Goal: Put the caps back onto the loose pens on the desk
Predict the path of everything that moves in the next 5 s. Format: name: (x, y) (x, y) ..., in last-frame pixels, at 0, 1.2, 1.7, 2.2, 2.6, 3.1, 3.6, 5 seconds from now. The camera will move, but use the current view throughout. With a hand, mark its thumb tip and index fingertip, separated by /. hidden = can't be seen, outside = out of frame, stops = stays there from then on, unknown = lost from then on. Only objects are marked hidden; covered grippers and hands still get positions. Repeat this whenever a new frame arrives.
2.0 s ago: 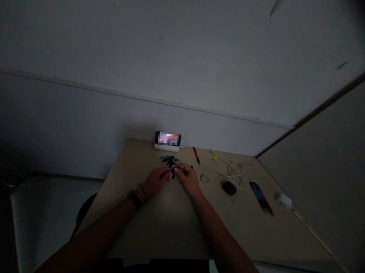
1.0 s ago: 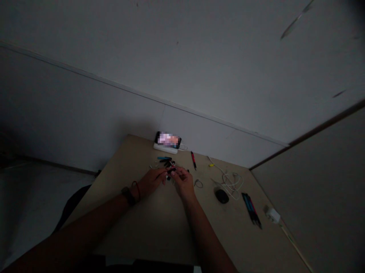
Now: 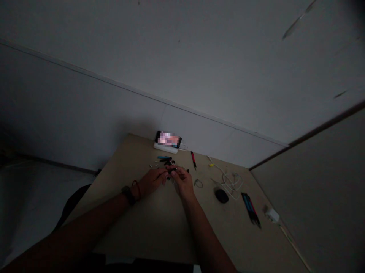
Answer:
red pen with black grip: (167, 172) (166, 174) (166, 174) (166, 173) (166, 174) (167, 175) (167, 176) (153, 162)
left hand: (168, 174)/(165, 183) (168, 174)/(164, 184) (169, 175)/(164, 184) (170, 175)/(164, 184) (170, 176)/(164, 184) (171, 178)/(166, 185) (171, 178)/(167, 185) (154, 157)/(157, 163)
right hand: (172, 173)/(170, 170) (171, 172)/(173, 175) (170, 172)/(173, 175) (170, 172)/(172, 175) (170, 172)/(172, 175) (172, 171)/(175, 176) (173, 171)/(172, 170) (178, 168)/(177, 169)

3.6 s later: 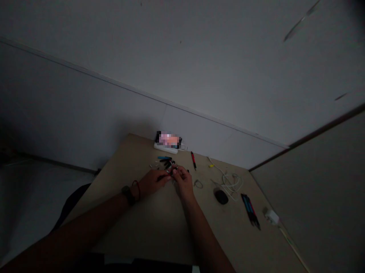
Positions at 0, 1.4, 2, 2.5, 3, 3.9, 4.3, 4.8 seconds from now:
red pen with black grip: (167, 176) (153, 162) (157, 163) (158, 163) (158, 164) (162, 168) stops
left hand: (171, 179)/(166, 185) (154, 158)/(158, 163) (158, 160)/(160, 166) (159, 161)/(161, 166) (159, 161)/(162, 167) (166, 169)/(165, 170) stops
right hand: (173, 171)/(172, 170) (178, 169)/(177, 170) (167, 178)/(165, 173) (167, 179)/(163, 178) (165, 180)/(162, 180) (172, 171)/(171, 172) (178, 167)/(176, 165) (178, 167)/(175, 164)

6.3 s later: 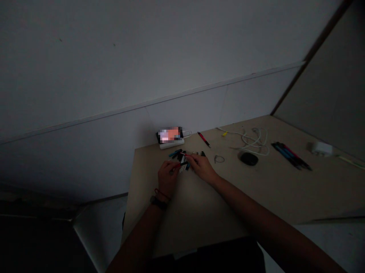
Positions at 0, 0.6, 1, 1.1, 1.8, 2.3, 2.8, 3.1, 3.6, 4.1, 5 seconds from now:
red pen with black grip: (178, 166) (177, 167) (178, 167) (178, 166) (178, 166) (177, 167) (178, 167) (178, 166) (178, 167) (178, 158) (176, 160)
left hand: (180, 167)/(181, 165) (180, 167)/(180, 164) (180, 167)/(181, 165) (179, 167)/(180, 165) (180, 167)/(181, 165) (179, 167)/(180, 166) (179, 167)/(180, 166) (180, 167)/(180, 166) (179, 167)/(179, 166) (173, 163)/(168, 157) (173, 163)/(169, 159)
right hand: (186, 157)/(190, 166) (186, 159)/(188, 165) (186, 158)/(190, 168) (185, 158)/(192, 169) (186, 159)/(189, 168) (185, 159)/(192, 171) (185, 158)/(190, 167) (186, 158)/(190, 166) (186, 158)/(190, 167) (192, 151)/(195, 163) (189, 154)/(192, 166)

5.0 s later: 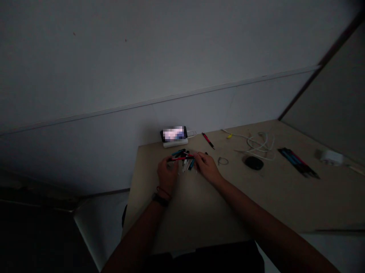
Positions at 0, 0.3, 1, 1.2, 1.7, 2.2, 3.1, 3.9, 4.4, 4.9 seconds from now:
red pen with black grip: (180, 159) (178, 160) (174, 162) (173, 163) (181, 154) (209, 140) (206, 143) (200, 144) stops
left hand: (176, 162)/(172, 157) (176, 163)/(172, 158) (176, 164)/(173, 158) (175, 164)/(173, 159) (175, 165)/(169, 155) (175, 165)/(178, 163) stops
right hand: (193, 153)/(196, 166) (192, 154)/(195, 166) (190, 157)/(193, 169) (191, 157)/(194, 169) (198, 151)/(196, 150) (223, 142)/(220, 139) (213, 150)/(212, 146) (194, 161)/(193, 160) (193, 162)/(191, 161) (192, 163)/(189, 160)

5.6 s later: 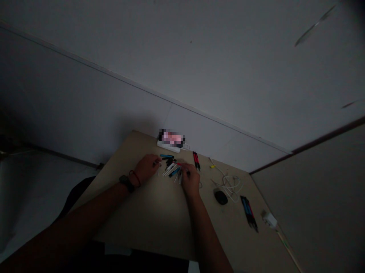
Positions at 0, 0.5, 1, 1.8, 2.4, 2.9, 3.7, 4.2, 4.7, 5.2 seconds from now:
red pen barrel with black end: (180, 165) (181, 167) (182, 168) (182, 168) (185, 165) (194, 166) (175, 170) (173, 170) (172, 171) (182, 173)
left hand: (159, 165)/(161, 163) (160, 169)/(159, 171) (160, 172)/(159, 173) (159, 175)/(158, 175) (159, 172)/(158, 174) (162, 169)/(163, 169) (168, 166)/(168, 167) (169, 168)/(169, 169) (170, 170)/(171, 171) (166, 164)/(168, 163)

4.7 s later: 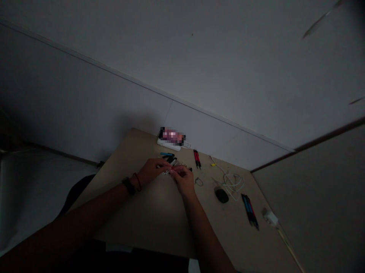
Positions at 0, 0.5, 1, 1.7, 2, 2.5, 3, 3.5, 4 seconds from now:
red pen barrel with black end: (172, 169) (182, 171) (180, 172) (180, 172) (176, 176) (177, 174) (191, 164) (192, 166) (185, 170)
left hand: (170, 168)/(172, 169) (166, 162)/(168, 162) (167, 175)/(167, 175) (164, 170)/(164, 172) (166, 173)/(165, 174) (163, 168)/(163, 169) (162, 158)/(162, 159) (165, 159)/(163, 157) (173, 173)/(177, 160)
right hand: (170, 172)/(173, 172) (184, 165)/(185, 163) (184, 164)/(185, 164) (182, 163)/(182, 164) (177, 165)/(178, 166) (179, 165)/(180, 165) (187, 161)/(185, 159) (189, 161)/(184, 164) (184, 161)/(178, 164)

